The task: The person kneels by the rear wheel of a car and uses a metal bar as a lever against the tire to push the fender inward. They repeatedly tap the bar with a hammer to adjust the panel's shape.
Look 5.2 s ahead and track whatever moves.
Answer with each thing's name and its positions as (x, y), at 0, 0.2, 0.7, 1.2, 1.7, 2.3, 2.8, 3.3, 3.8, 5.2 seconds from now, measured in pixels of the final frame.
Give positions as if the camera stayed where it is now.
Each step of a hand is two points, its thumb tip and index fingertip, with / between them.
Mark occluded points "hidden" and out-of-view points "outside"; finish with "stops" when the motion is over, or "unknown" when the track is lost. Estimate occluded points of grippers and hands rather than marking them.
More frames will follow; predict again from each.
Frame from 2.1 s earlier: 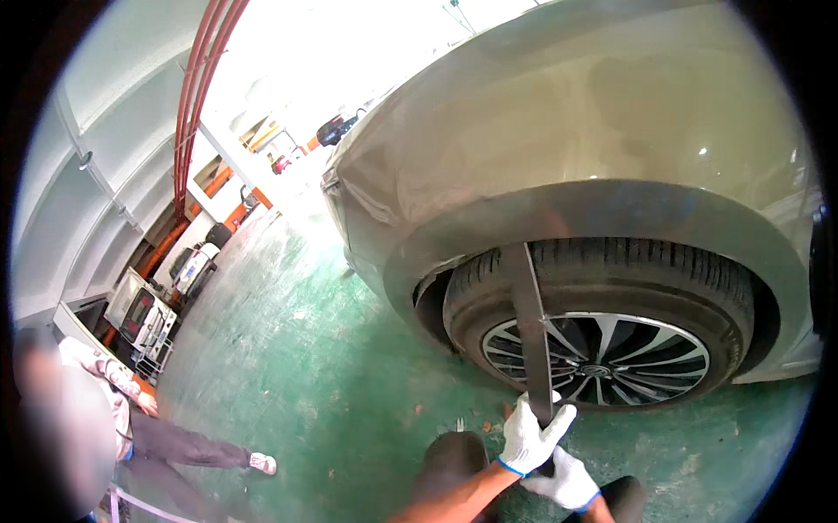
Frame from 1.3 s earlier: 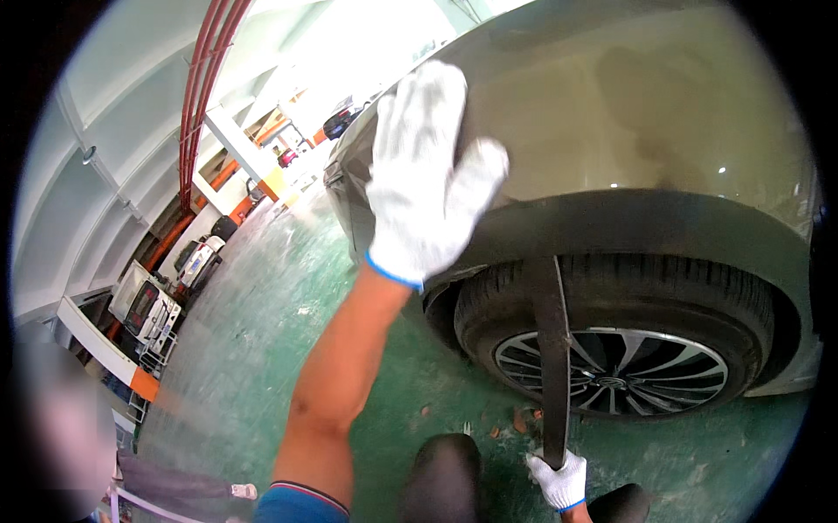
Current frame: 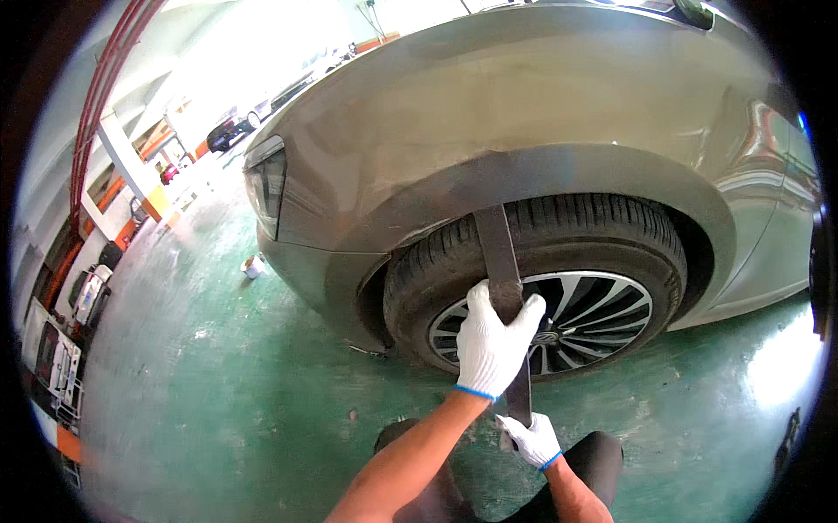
long flat steel pry bar: (508, 311) (497, 313) (510, 326) (492, 323) (495, 321) (486, 325) (506, 319) (496, 319) stops
left hand: (533, 305)/(501, 292) (529, 293)/(515, 294) (532, 303)/(520, 309) (525, 307)/(515, 316) (526, 308)/(516, 314) (516, 319)/(507, 331) (536, 315)/(527, 321) (527, 319)/(519, 326) (523, 317)/(517, 325) (521, 312)/(513, 320)
right hand: (500, 420)/(502, 431) (486, 423)/(489, 436) (494, 445)/(496, 455) (470, 438)/(472, 446) (468, 429)/(472, 433) (462, 422)/(464, 420) (487, 432)/(490, 429) (479, 420)/(479, 417) stops

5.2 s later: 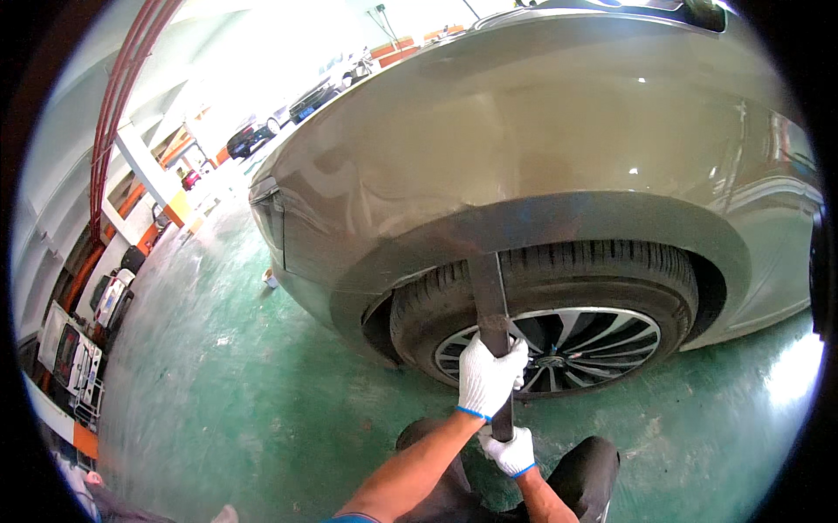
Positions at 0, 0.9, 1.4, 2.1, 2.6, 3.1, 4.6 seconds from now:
long flat steel pry bar: (496, 345) (494, 346) (489, 350) (486, 344) (479, 346) (487, 344) (476, 343)
left hand: (523, 343)/(515, 349) (525, 347)/(513, 352) (517, 354)/(506, 357) (511, 354)/(501, 357) (506, 355)/(497, 357) (514, 355)/(504, 358) (502, 356)/(491, 357)
right hand: (482, 438)/(483, 438) (479, 439)/(481, 439) (471, 437)/(474, 438) (469, 447)/(467, 442) (460, 435)/(462, 435) (470, 450)/(468, 447) (456, 441)/(457, 442)

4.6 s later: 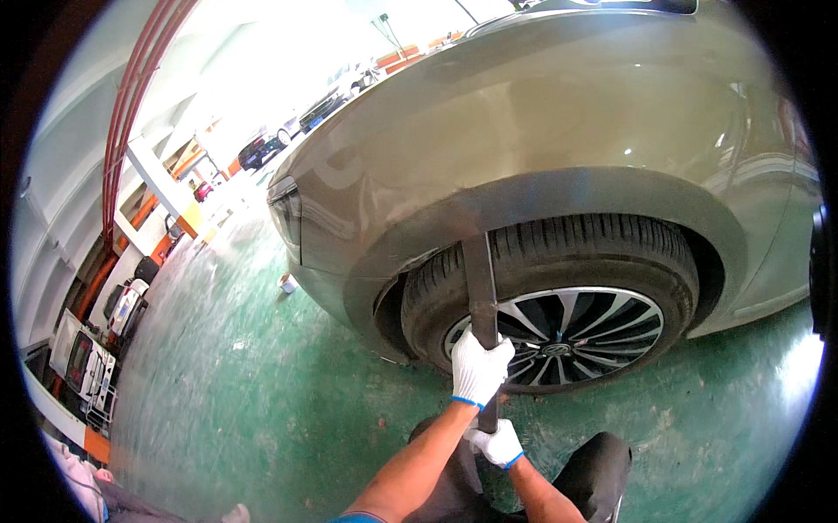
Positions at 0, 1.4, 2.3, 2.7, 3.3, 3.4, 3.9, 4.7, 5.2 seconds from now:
long flat steel pry bar: (484, 332) (494, 332) (504, 329) (498, 326) (493, 330) (492, 333) (496, 327) (514, 329) (516, 327)
left hand: (508, 341)/(497, 343) (518, 338)/(507, 340) (535, 333)/(520, 340) (524, 319)/(516, 325) (523, 328)/(511, 336) (519, 327)/(509, 335) (521, 326)/(510, 330) (538, 325)/(525, 329) (542, 323)/(528, 330)
right hand: (467, 431)/(468, 432) (475, 428)/(474, 426) (492, 438)/(491, 435) (486, 438)/(485, 434) (484, 428)/(486, 430) (483, 425)/(485, 426) (483, 433)/(481, 432) (513, 430)/(516, 428) (515, 434)/(518, 431)

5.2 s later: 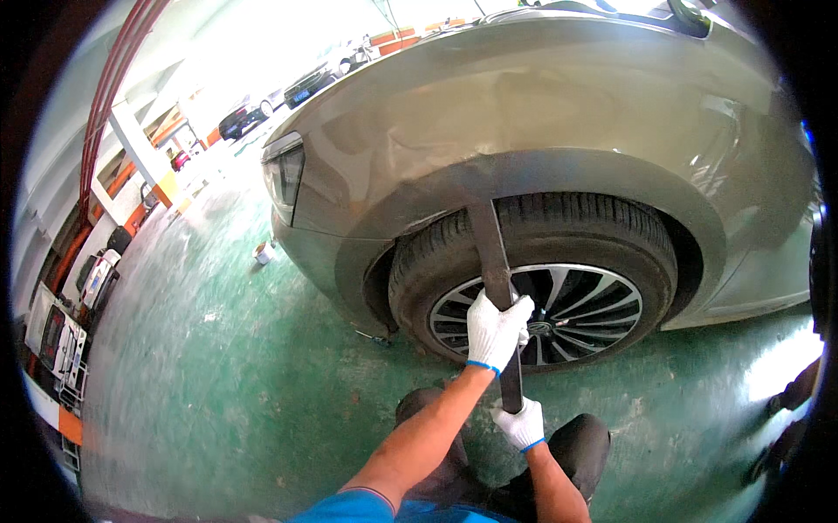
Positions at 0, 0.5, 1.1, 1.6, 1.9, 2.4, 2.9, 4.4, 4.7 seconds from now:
long flat steel pry bar: (500, 303) (494, 303) (485, 307) (481, 305) (483, 307) (481, 308) (473, 311) (495, 311) (491, 314)
left hand: (529, 299)/(515, 305) (521, 302)/(512, 306) (514, 301)/(503, 303) (511, 299)/(500, 303) (507, 301)/(496, 308) (507, 299)/(498, 307) (506, 301)/(497, 308) (524, 298)/(525, 300) (524, 300)/(527, 301)
right hand: (494, 412)/(496, 409) (479, 418)/(481, 414) (472, 411)/(471, 407) (468, 412)/(466, 408) (465, 423)/(463, 420) (467, 415)/(466, 411) (463, 408)/(464, 403) (495, 426)/(501, 420) (492, 428)/(500, 425)

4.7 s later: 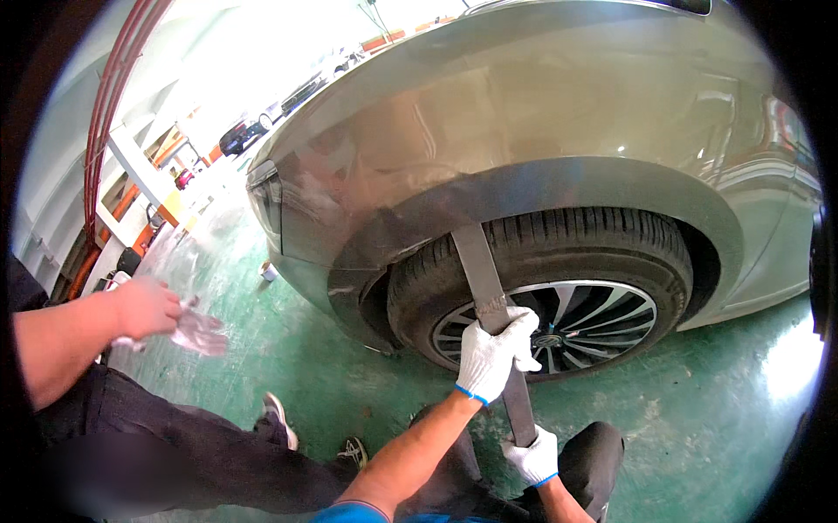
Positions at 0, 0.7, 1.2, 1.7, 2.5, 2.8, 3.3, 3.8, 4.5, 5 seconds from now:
left hand: (530, 319)/(533, 319) (523, 318)/(527, 319) (532, 323)/(533, 322) (527, 324)/(530, 322) (544, 320)/(548, 320) (540, 322)/(542, 320) (543, 317)/(546, 317) (537, 321)/(541, 323) (520, 315)/(512, 318) (519, 318)/(510, 324)
right hand: (504, 444)/(512, 441) (488, 440)/(495, 435) (503, 451)/(509, 447) (504, 445)/(511, 439) (532, 457)/(539, 450) (527, 452)/(535, 446) (527, 451)/(534, 445) (509, 437)/(518, 434) (474, 429)/(477, 422) (470, 425)/(474, 422)

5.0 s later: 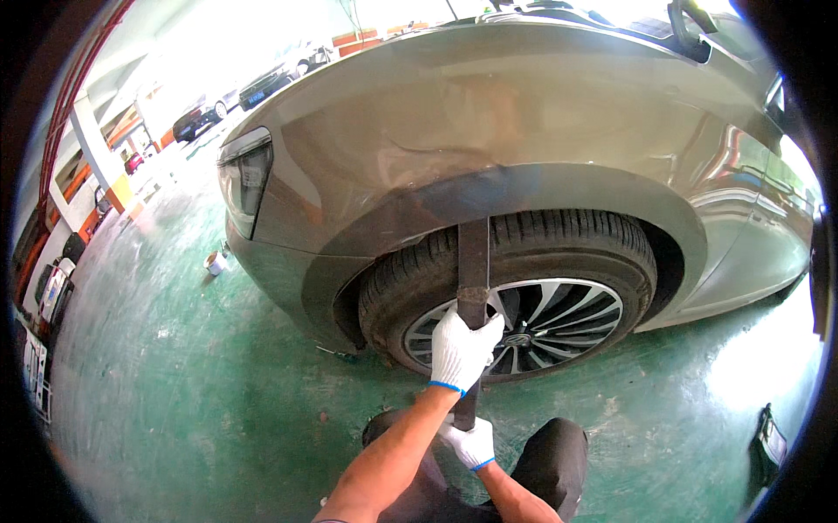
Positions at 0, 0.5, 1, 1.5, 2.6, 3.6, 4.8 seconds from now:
long flat steel pry bar: (471, 322) (476, 325) (468, 331) (473, 321) (491, 320) (495, 321) (452, 321)
left hand: (500, 316)/(490, 322) (496, 324)/(487, 329) (488, 327)/(477, 329) (500, 323)/(494, 330) (519, 321)/(509, 323) (527, 319)/(520, 322) (487, 301)/(468, 290)
right hand: (441, 426)/(444, 423) (435, 427)/(436, 422) (433, 419)/(438, 420) (439, 427)/(441, 425) (467, 428)/(470, 428) (488, 426)/(494, 424) (467, 424)/(476, 409)

